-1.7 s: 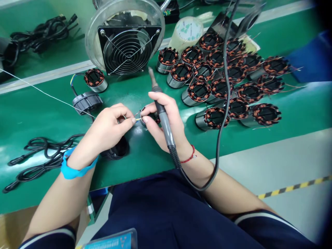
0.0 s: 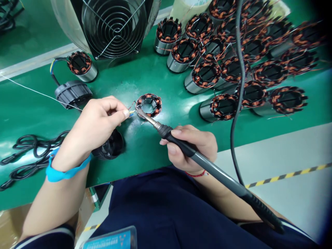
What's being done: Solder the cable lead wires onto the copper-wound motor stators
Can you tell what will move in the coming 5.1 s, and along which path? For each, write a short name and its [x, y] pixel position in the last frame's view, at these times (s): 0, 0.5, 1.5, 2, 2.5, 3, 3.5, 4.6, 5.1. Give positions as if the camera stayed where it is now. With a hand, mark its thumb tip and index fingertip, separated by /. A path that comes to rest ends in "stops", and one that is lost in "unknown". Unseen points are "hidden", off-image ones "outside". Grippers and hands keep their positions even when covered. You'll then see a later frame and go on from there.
soldering iron: [200, 159] [187, 145] [153, 124] [156, 122] [161, 118] [163, 116] [151, 111] [206, 149] [202, 151]
copper-wound stator: [148, 107] [148, 107] [142, 108] [143, 108] [143, 107] [143, 105] [139, 101] [143, 101] [143, 101]
thin silver solder wire: [39, 92] [39, 92] [17, 87] [5, 78] [6, 83] [9, 90] [11, 79] [40, 91] [43, 94]
left hand: [129, 112]/[126, 121] [129, 112]/[126, 121] [129, 114]/[128, 123] [129, 114]/[133, 118] [125, 118]/[127, 119] [126, 118]/[130, 122] [124, 110]/[126, 114] stops
right hand: [163, 146]/[164, 134] [161, 137]/[165, 119] [137, 118]/[132, 97] [137, 118]/[132, 91] [136, 115]/[132, 87] [143, 115]/[138, 82] [137, 104]/[126, 83] [161, 139]/[163, 126] [162, 140]/[164, 126]

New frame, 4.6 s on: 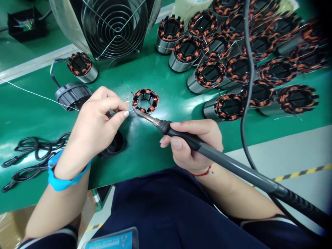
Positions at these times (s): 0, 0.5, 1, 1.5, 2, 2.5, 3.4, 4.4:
soldering iron: [213, 154] [208, 155] [207, 156] [196, 130] [164, 120] [154, 109] [167, 114] [171, 116]
copper-wound stator: [145, 102] [145, 102] [145, 102] [145, 102] [140, 103] [143, 106] [150, 115] [148, 117]
thin silver solder wire: [39, 95] [42, 97] [43, 97] [34, 95] [9, 87] outside outside outside
left hand: [127, 110]/[129, 115] [125, 110]/[128, 114] [127, 109]/[129, 114] [126, 109]/[130, 113] [125, 109]/[127, 113] [129, 115]/[129, 125] [137, 110]/[127, 120] [139, 118]/[122, 126]
right hand: [165, 142]/[166, 129] [165, 143]/[167, 129] [166, 145]/[170, 128] [164, 117]/[166, 85] [143, 116]/[136, 99] [143, 114]/[132, 90] [155, 117]/[148, 92] [160, 116]/[150, 95]

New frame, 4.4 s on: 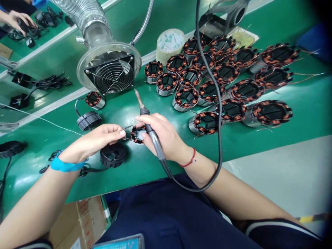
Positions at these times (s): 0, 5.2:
left hand: [131, 135]/[120, 142] [38, 165]/[33, 158]

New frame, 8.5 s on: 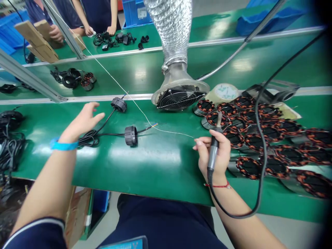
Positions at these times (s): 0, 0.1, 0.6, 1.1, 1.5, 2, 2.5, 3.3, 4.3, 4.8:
soldering iron: [214, 149] [215, 149] [229, 150] [221, 150] [204, 152] [259, 178] [210, 164] [181, 149] hidden hidden
black end cap with power cable: [131, 136] [131, 136] [131, 136] [136, 140] hidden hidden hidden [144, 161] stops
black end cap with power cable: [119, 105] [119, 104] [124, 170] [139, 187] stops
copper-wound stator: hidden hidden hidden hidden hidden hidden [212, 145] [170, 143] [173, 143] [171, 139]
thin silver solder wire: [143, 114] [144, 111] [115, 107] [128, 116] [88, 85] stops
left hand: [104, 115]/[100, 106] [124, 106]/[115, 99] [118, 181]/[133, 154] [140, 133]/[141, 129] [179, 155]/[190, 148] unknown
right hand: [197, 141]/[209, 132] [198, 141]/[210, 132] [208, 140]/[224, 131] [202, 145]/[214, 133] [192, 147]/[190, 133] [256, 167]/[250, 150] [209, 155]/[202, 143] [170, 150]/[170, 133] unknown

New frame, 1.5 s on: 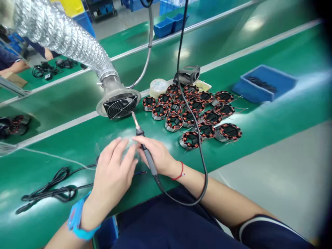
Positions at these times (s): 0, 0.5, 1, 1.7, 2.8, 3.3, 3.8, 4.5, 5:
soldering iron: [146, 150] [189, 151] [164, 153] [139, 152] hidden hidden [147, 150] [143, 158] [141, 151]
black end cap with power cable: hidden hidden hidden [113, 178] [113, 178] [113, 178] [113, 178] [114, 171] [109, 175]
copper-wound stator: hidden hidden [163, 137] [129, 149] [133, 148] [132, 145] [135, 146] [135, 139] [135, 139]
right hand: [138, 149]/[130, 139] [185, 143]/[177, 132] [160, 147]/[153, 138] [133, 156]/[125, 141] unknown

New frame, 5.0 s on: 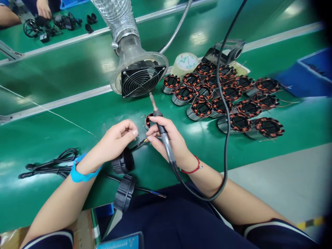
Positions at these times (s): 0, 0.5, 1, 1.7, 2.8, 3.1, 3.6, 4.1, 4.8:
soldering iron: [164, 137] [167, 136] [168, 137] [191, 133] [197, 139] [196, 139] [189, 133] [156, 131] [161, 128]
black end cap with power cable: [123, 161] [126, 159] [127, 161] [124, 146] [125, 145] [125, 145] [125, 145] [123, 150] [118, 155]
left hand: [139, 133]/[137, 137] [142, 133]/[139, 137] [143, 136]/[142, 142] [140, 122]/[138, 126] [139, 122]/[139, 124] [139, 121]/[139, 124] [139, 121]/[139, 124] [138, 122]/[138, 125] [144, 127]/[137, 133]
right hand: [148, 137]/[149, 120] [149, 136]/[153, 118] [148, 137]/[154, 119] [170, 128]/[170, 119] [170, 132]/[169, 125] [170, 132]/[170, 124] [171, 130]/[171, 114] [145, 127]/[139, 115] [143, 125]/[145, 110]

